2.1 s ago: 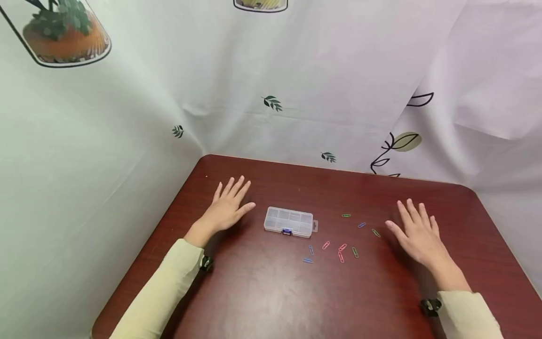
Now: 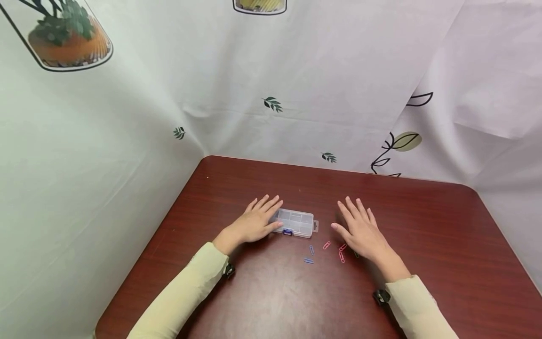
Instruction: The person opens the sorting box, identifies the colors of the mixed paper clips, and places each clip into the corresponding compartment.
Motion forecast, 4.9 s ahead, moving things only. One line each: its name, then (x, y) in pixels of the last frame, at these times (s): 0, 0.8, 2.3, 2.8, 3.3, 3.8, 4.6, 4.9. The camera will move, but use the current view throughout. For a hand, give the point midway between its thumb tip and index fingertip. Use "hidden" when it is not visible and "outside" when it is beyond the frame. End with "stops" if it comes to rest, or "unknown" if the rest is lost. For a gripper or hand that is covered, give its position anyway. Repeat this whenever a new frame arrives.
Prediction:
right hand: (334, 215) (314, 219) (292, 222) (289, 221) (290, 222) (292, 223) (296, 225) (297, 227)

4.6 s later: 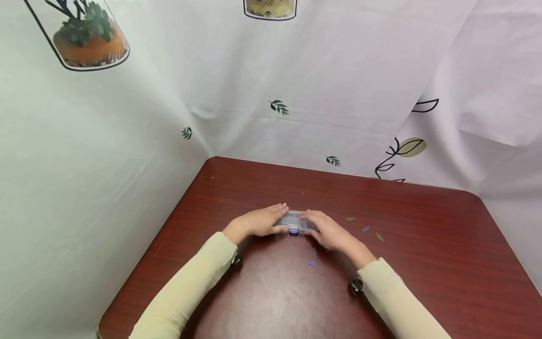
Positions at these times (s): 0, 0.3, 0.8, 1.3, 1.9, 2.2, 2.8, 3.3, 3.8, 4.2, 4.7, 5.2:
left hand: (284, 220) (282, 222) (281, 221) (281, 222) (278, 221) (279, 222) (278, 222) (277, 220) (273, 218) (278, 225) stops
right hand: (300, 227) (301, 228) (300, 231) (301, 233) (305, 229) (305, 227) (307, 220) (309, 214) (312, 208) (311, 204) (314, 201) (317, 203)

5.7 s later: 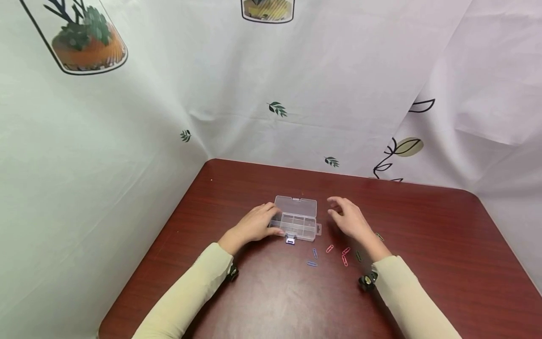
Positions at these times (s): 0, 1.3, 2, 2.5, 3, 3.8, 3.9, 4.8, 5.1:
green paper clip: (380, 236) (380, 236) (380, 236) (379, 237) (378, 236) (367, 229) (363, 228) (325, 222) (318, 223)
right hand: (327, 207) (371, 218) (380, 232) (382, 241) (381, 240) (368, 233) (365, 231) (326, 225) (319, 226)

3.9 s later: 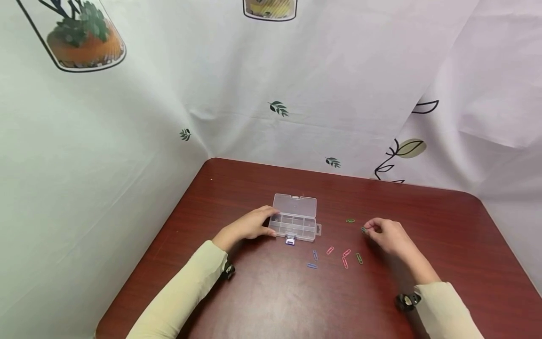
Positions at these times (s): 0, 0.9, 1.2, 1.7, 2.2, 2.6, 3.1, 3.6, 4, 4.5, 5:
green paper clip: (364, 230) (326, 223) (318, 224) (309, 227) (308, 233) stops
right hand: (366, 233) (327, 227) (320, 227) (311, 229) (310, 229) (324, 227) (344, 232) (360, 243) (367, 252) (364, 261) (363, 266)

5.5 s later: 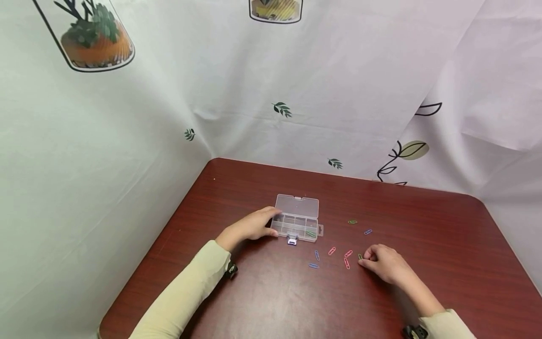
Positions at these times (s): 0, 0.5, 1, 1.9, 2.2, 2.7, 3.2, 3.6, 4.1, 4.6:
green paper clip: (361, 258) (361, 256) (358, 248) (340, 238) (334, 235) (323, 230) (318, 229) (313, 230) (311, 234) (311, 234)
right hand: (362, 265) (366, 262) (361, 253) (342, 241) (335, 237) (326, 233) (318, 230) (314, 230) (313, 229) (329, 225)

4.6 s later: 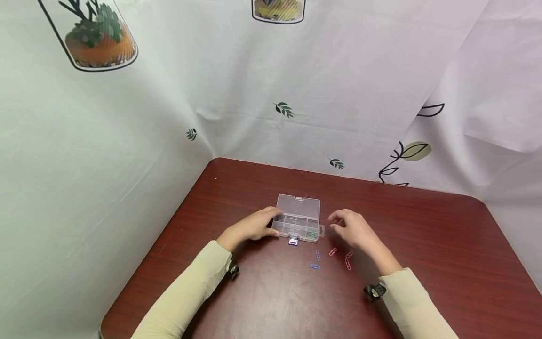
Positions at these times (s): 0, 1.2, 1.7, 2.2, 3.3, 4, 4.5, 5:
green paper clip: (354, 222) (354, 222) (353, 222) (353, 223) (347, 221) (331, 224) (322, 226) (314, 229)
right hand: (330, 225) (355, 223) (355, 226) (356, 227) (349, 223) (334, 227) (324, 229) (316, 231)

